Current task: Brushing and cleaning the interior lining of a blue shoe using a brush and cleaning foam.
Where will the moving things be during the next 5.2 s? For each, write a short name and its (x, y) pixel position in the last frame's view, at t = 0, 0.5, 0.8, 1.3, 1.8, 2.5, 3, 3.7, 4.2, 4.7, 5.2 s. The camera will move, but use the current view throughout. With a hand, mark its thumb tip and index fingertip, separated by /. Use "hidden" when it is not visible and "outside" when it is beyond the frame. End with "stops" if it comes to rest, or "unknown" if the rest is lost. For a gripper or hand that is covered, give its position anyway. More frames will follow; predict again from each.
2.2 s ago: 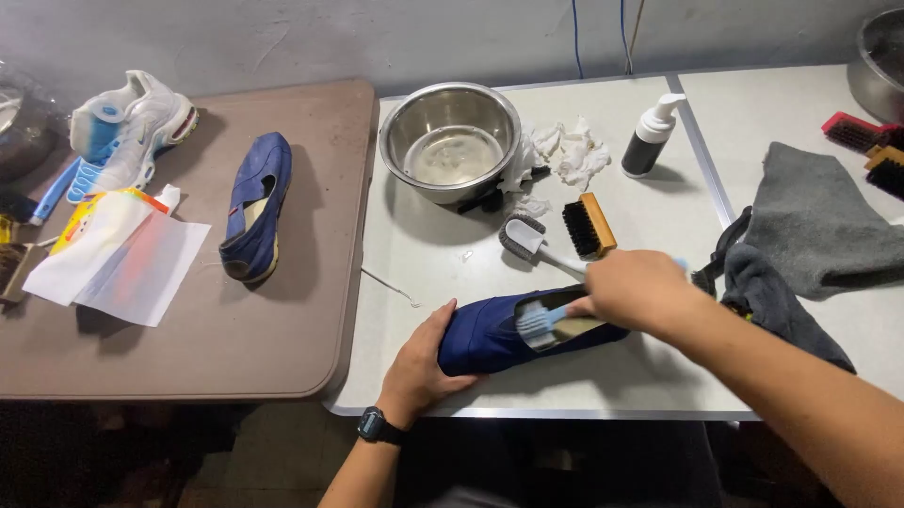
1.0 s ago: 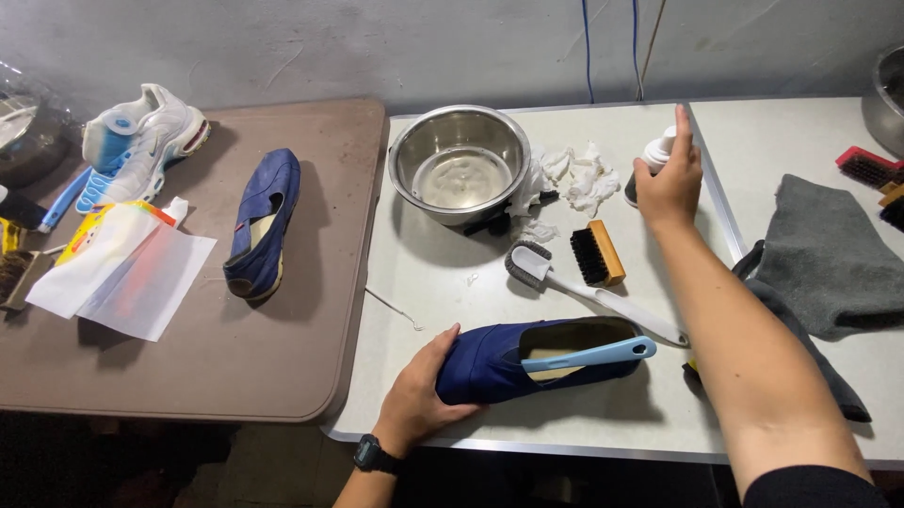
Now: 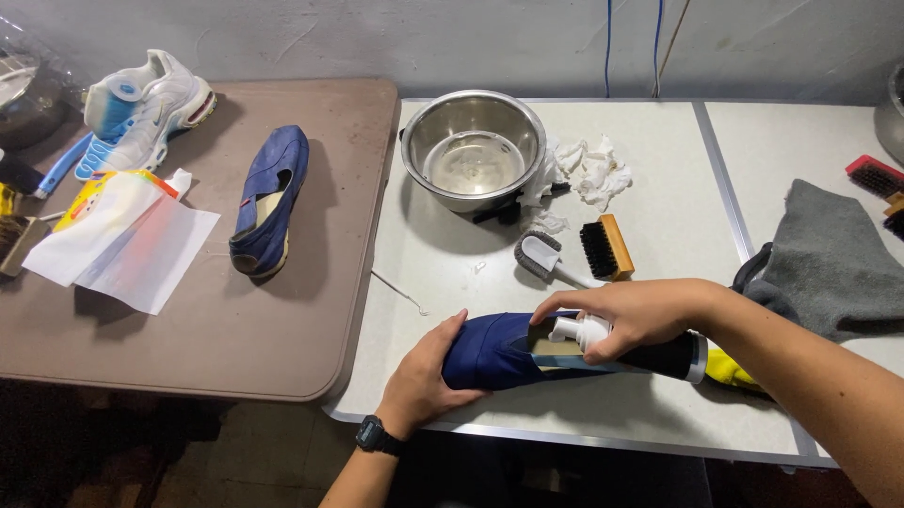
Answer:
light blue long-handled brush: (568, 361) (568, 361) (568, 361) (568, 361) (568, 361) (568, 361) (563, 356) (555, 334) (562, 335) (645, 330) (623, 331)
black foam pump bottle with white top: (638, 349) (637, 352) (652, 350) (698, 304) (708, 366) (704, 209) (688, 218) stops
right hand: (584, 361)/(534, 325) (580, 360)/(551, 340) (595, 358)/(573, 338) (651, 309)/(602, 257) (664, 364)/(635, 325) (691, 203)/(755, 133) (563, 369)/(556, 336) (555, 335)/(588, 338) (559, 341)/(590, 335) (645, 327)/(695, 331) (631, 322)/(657, 330)

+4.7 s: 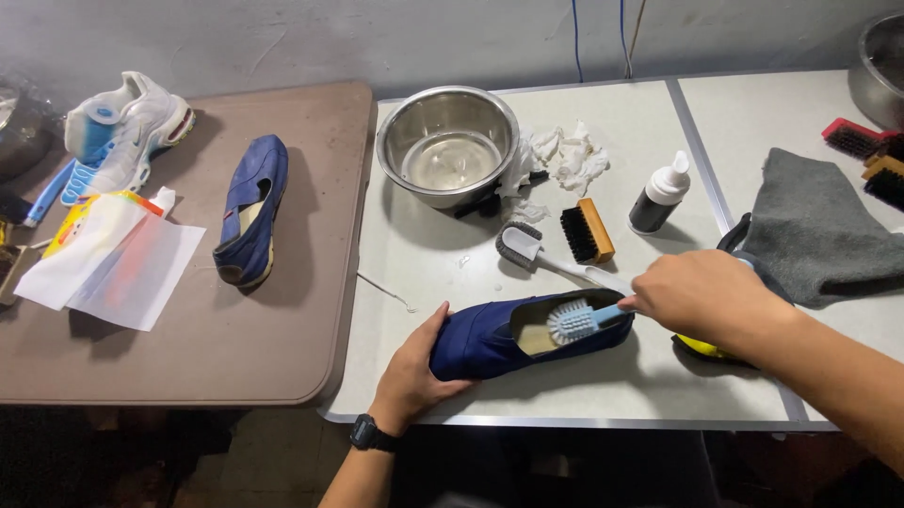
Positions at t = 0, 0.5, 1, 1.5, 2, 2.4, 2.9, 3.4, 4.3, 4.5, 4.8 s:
navy blue slip-on shoe: (528, 334) (525, 330) (509, 335) (508, 337) (516, 332) (525, 329) (530, 331) (526, 328) (522, 332) stops
light blue long-handled brush: (621, 309) (602, 311) (531, 312) (515, 316) (537, 312) (600, 309) (528, 128) (484, 140) (592, 283) (570, 305) (579, 307)
right hand: (621, 306)/(671, 306) (609, 302)/(636, 308) (523, 317)/(533, 315) (492, 320)/(514, 320) (531, 307)/(554, 307) (595, 297)/(622, 297) (520, 108)/(565, 152) (472, 129)/(498, 149) (581, 278)/(635, 287) (549, 307)/(597, 312) (565, 307)/(612, 313)

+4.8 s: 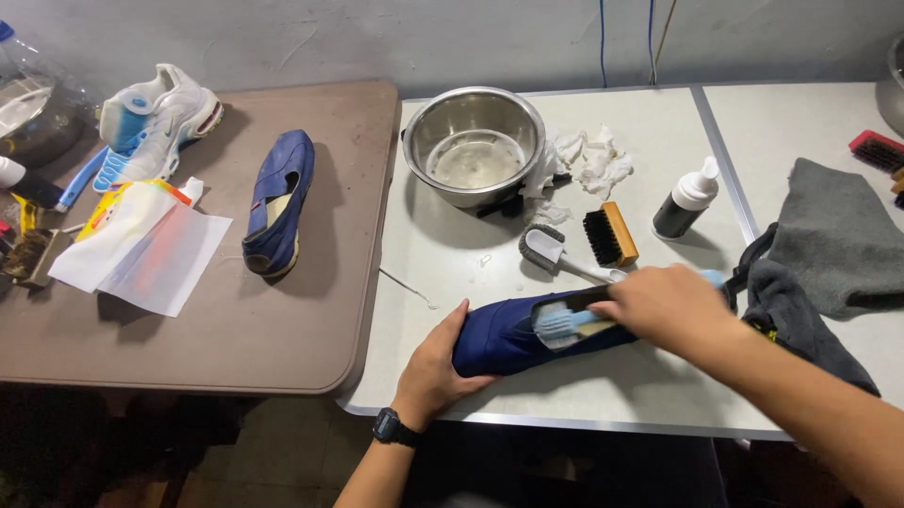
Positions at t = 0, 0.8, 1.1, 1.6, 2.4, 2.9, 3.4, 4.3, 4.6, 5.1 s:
light blue long-handled brush: (605, 309) (607, 309) (554, 320) (546, 307) (598, 309) (546, 323) (547, 324) (640, 294) (554, 319) (539, 320)
right hand: (591, 309)/(637, 317) (594, 311)/(644, 312) (542, 320)/(565, 319) (526, 303)/(553, 315) (579, 312)/(622, 310) (540, 337)/(547, 327) (555, 334)/(554, 331) (660, 296)/(654, 284) (555, 330)/(563, 332) (541, 337)/(545, 329)

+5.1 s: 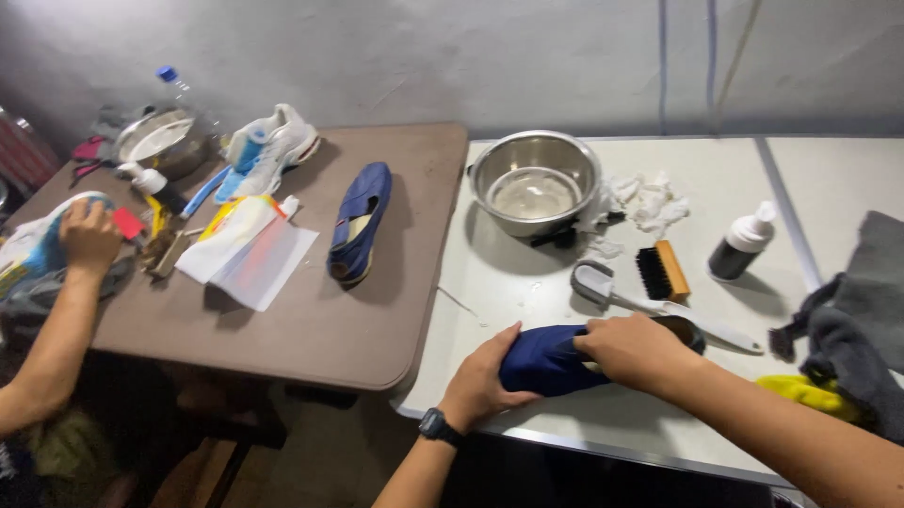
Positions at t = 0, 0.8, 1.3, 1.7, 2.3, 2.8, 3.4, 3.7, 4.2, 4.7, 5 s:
navy blue slip-on shoe: (582, 358) (589, 358) (560, 364) (566, 362) (572, 356) (575, 360) (566, 366) (567, 357) (578, 368) (597, 366) (581, 364)
light blue long-handled brush: (588, 347) (618, 349) (590, 358) (613, 309) (620, 281) (621, 294) (592, 346) (584, 347) (593, 348) (646, 343) (589, 357)
left hand: (540, 399)/(520, 323) (537, 399)/(515, 323) (561, 454)/(512, 378) (571, 443)/(510, 359) (572, 431)/(522, 358) (572, 433)/(523, 358) (571, 428)/(553, 365) (540, 396)/(536, 362) (547, 414)/(543, 335) stops
right hand: (589, 364)/(593, 357) (660, 340)/(637, 351) (611, 347)/(590, 363) (597, 309)/(645, 301) (619, 253)/(652, 257) (613, 272)/(647, 271) (576, 336)/(606, 319) (580, 336)/(614, 315) (603, 319)/(655, 335) (663, 318)/(719, 349) (598, 341)/(632, 359)

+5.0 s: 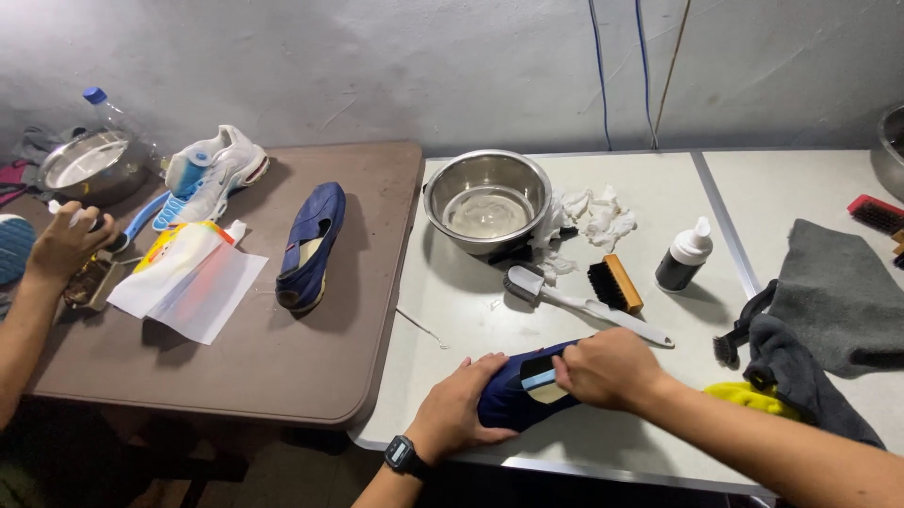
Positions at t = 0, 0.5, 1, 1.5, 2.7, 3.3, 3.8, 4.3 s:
navy blue slip-on shoe: (540, 385) (539, 391) (553, 390) (561, 390) (564, 394) (563, 394) (562, 394) (551, 398)
light blue long-handled brush: (548, 377) (536, 382) (564, 370) (610, 365) (629, 364) (639, 363) (625, 364) (560, 380)
right hand: (555, 360)/(589, 376) (538, 364)/(569, 374) (568, 353)/(611, 376) (622, 345)/(680, 368) (635, 367)/(701, 348) (649, 368)/(718, 357) (631, 372)/(696, 365) (543, 391)/(595, 382)

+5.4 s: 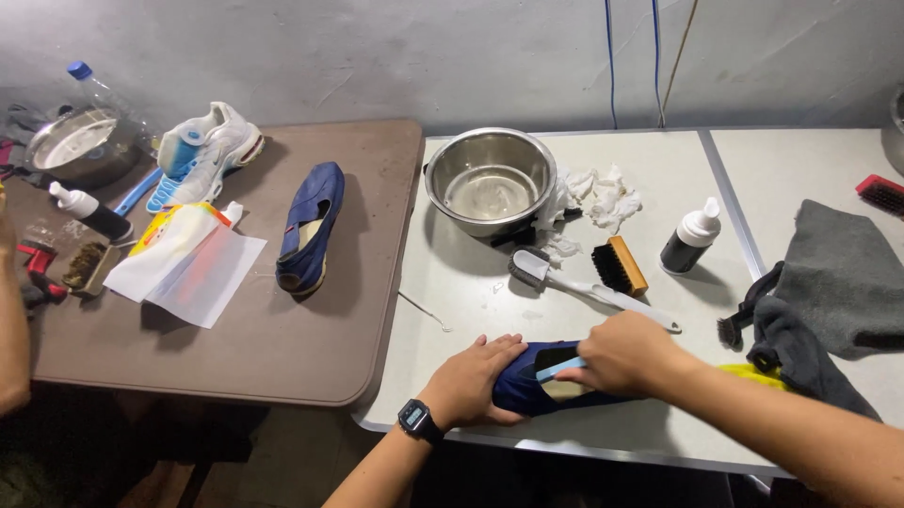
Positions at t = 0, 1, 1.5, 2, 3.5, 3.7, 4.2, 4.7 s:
navy blue slip-on shoe: (562, 378) (571, 381) (576, 383) (557, 384) (572, 381) (578, 382) (540, 376) (557, 371)
light blue long-handled brush: (571, 365) (582, 368) (647, 361) (557, 371) (611, 369) (639, 371) (544, 373) (585, 360)
right hand: (555, 379)/(615, 367) (567, 377)/(630, 383) (655, 367)/(725, 367) (543, 382)/(598, 384) (611, 380)/(680, 382) (650, 382)/(711, 377) (543, 351)/(561, 357) (601, 336)/(622, 353)

